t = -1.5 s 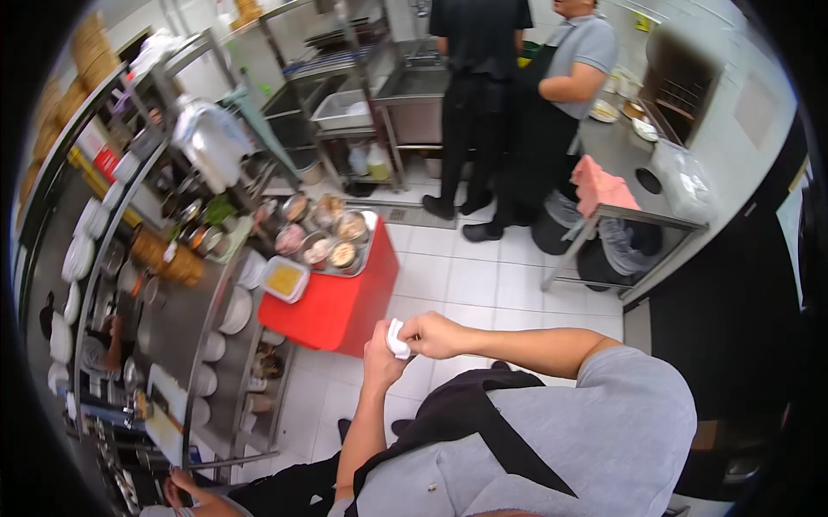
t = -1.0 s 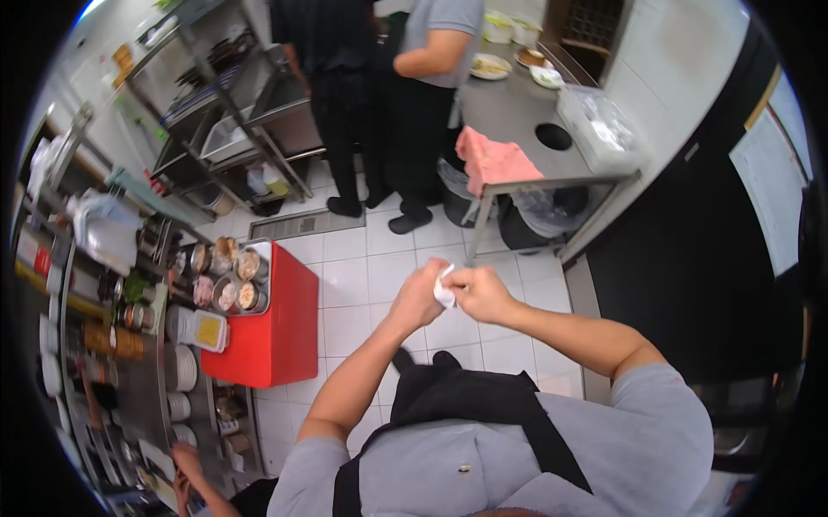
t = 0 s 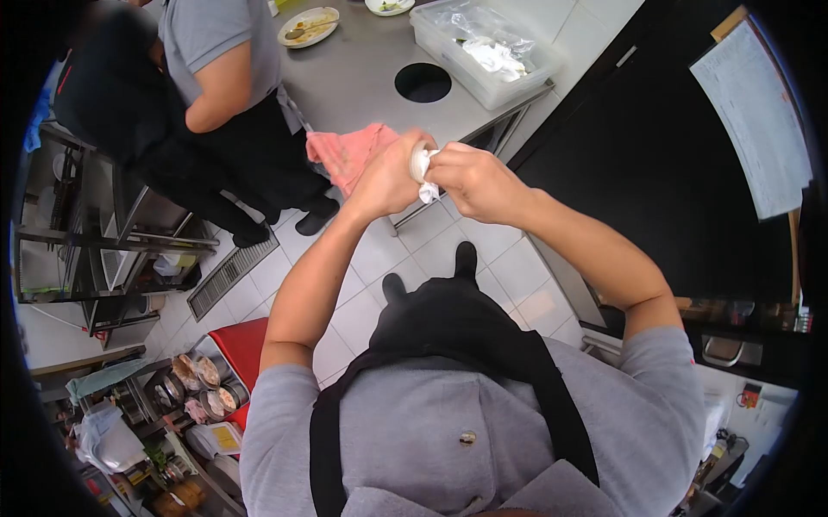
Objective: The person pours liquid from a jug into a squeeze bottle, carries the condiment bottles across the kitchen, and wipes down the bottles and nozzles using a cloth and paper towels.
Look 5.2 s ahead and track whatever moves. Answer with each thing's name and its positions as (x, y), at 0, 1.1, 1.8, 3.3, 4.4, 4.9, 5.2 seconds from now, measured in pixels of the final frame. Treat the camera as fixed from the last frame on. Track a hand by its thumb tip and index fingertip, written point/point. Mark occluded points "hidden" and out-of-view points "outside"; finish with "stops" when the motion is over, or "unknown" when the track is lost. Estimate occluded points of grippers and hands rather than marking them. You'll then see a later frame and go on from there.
white paper towel: (426, 174) (542, 61) (524, 49) (526, 53) (526, 46) (518, 47) (535, 45)
translucent squeeze bottle cap: (418, 164) (522, 69) (516, 56) (516, 57) (514, 50) (511, 49) (482, 46)
left hand: (435, 188)/(432, 153) (531, 85)/(527, 54) (527, 74)/(526, 47) (528, 79)/(536, 47) (517, 65)/(534, 34) (519, 53)/(516, 36) (510, 61)/(496, 39)
right hand: (447, 184)/(430, 181) (549, 67)/(540, 50) (533, 56)/(527, 52) (536, 60)/(531, 52) (532, 49)/(527, 44) (521, 37)/(515, 39) (554, 47)/(551, 45)

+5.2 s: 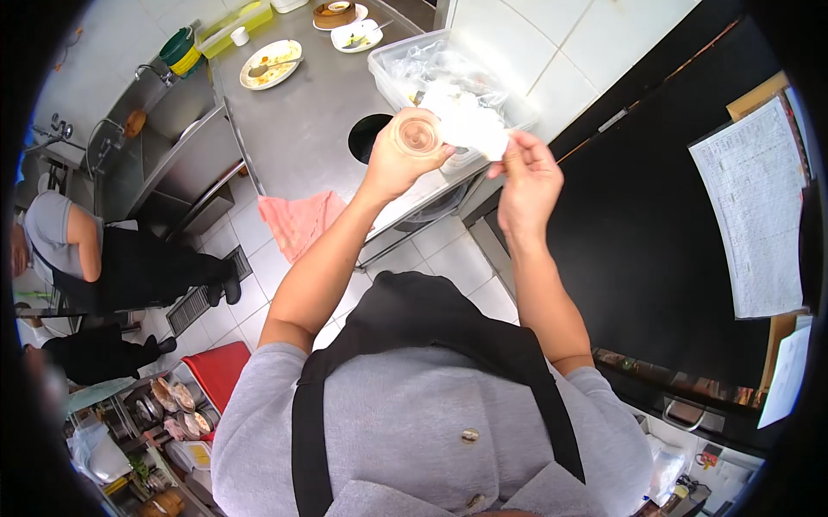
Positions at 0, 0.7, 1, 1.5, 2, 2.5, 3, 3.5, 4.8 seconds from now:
white paper towel: (481, 134) (425, 139) (404, 133) (398, 133) (375, 141) (453, 104) (402, 122) (381, 143) hidden
translucent squeeze bottle cap: (417, 133) (399, 144) (400, 142) (391, 134) (372, 146) (351, 129) (363, 134) (376, 134) (377, 168)
left hand: (450, 153)/(435, 122) (425, 164)/(412, 123) (408, 154)/(405, 118) (402, 133)/(402, 103) (372, 188)/(397, 150) (391, 125)/(355, 104) (393, 132)/(365, 108) (397, 141)/(386, 112) (380, 203)/(394, 175)
right hand: (506, 137)/(503, 133) (447, 151)/(436, 134) (411, 159)/(400, 152) (402, 136)/(389, 135) (395, 170)/(388, 155) (454, 104)/(442, 92) (417, 124)/(407, 110) (388, 146)/(377, 138) (395, 196)/(388, 195)

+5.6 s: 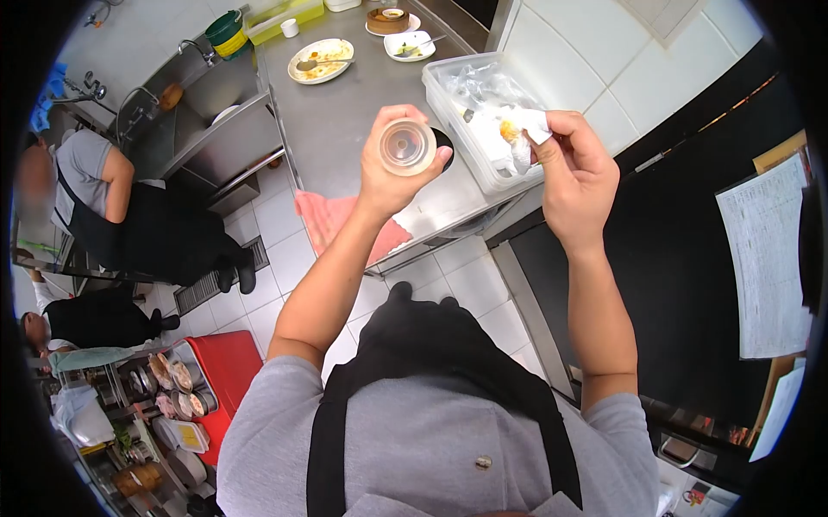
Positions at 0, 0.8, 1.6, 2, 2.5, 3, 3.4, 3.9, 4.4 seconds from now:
translucent squeeze bottle cap: (406, 146) (419, 156) (545, 458) outside outside (632, 510) stops
left hand: (450, 150)/(419, 118) (444, 175)/(429, 154) (532, 475)/(559, 460) outside outside (616, 510)/(629, 502) stops
right hand: (538, 129)/(531, 117) (569, 184)/(579, 172) (518, 473)/(549, 469) outside outside (625, 515)/(628, 514) (624, 514)/(633, 503) stops

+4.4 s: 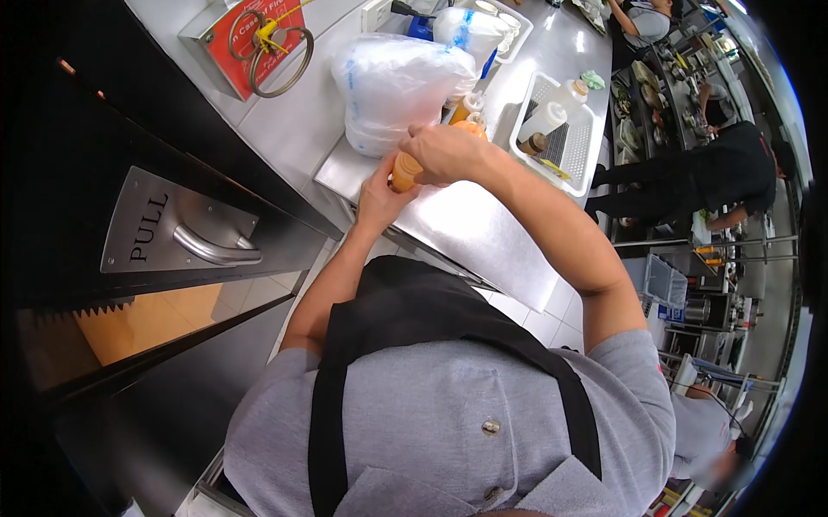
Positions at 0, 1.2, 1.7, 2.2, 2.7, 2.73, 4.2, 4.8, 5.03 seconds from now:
translucent squeeze bottle cap: (408, 163) (410, 164) (409, 168) (407, 166) hidden hidden (424, 147) (424, 147) hidden
yellow sauce squeeze bottle: (404, 174) (405, 174) (406, 178) (404, 176) (403, 181) (403, 182) (441, 168) stops
white plastic basket: (556, 133) (556, 133) (556, 133) (556, 133) (556, 133) (556, 133) (559, 140) (575, 200) (577, 198)
clear squeeze bottle with white cap: (543, 121) (543, 121) (543, 121) (543, 121) (543, 121) (543, 121) (543, 121) (531, 156) (565, 150)
left hand: (421, 183)/(403, 153) (421, 189)/(404, 155) (420, 191)/(403, 152) (423, 190)/(407, 153) (423, 191)/(411, 161) (423, 192)/(411, 163) (467, 223)/(454, 224) (570, 173)/(555, 146) (614, 180)/(603, 155)
right hand: (426, 174)/(417, 155) (416, 169)/(389, 110) (401, 179)/(369, 123) (419, 183)/(385, 136) (423, 187)/(413, 165) (422, 188)/(414, 165) (575, 187)/(571, 194) (571, 255)/(564, 249) (572, 249)/(565, 241)

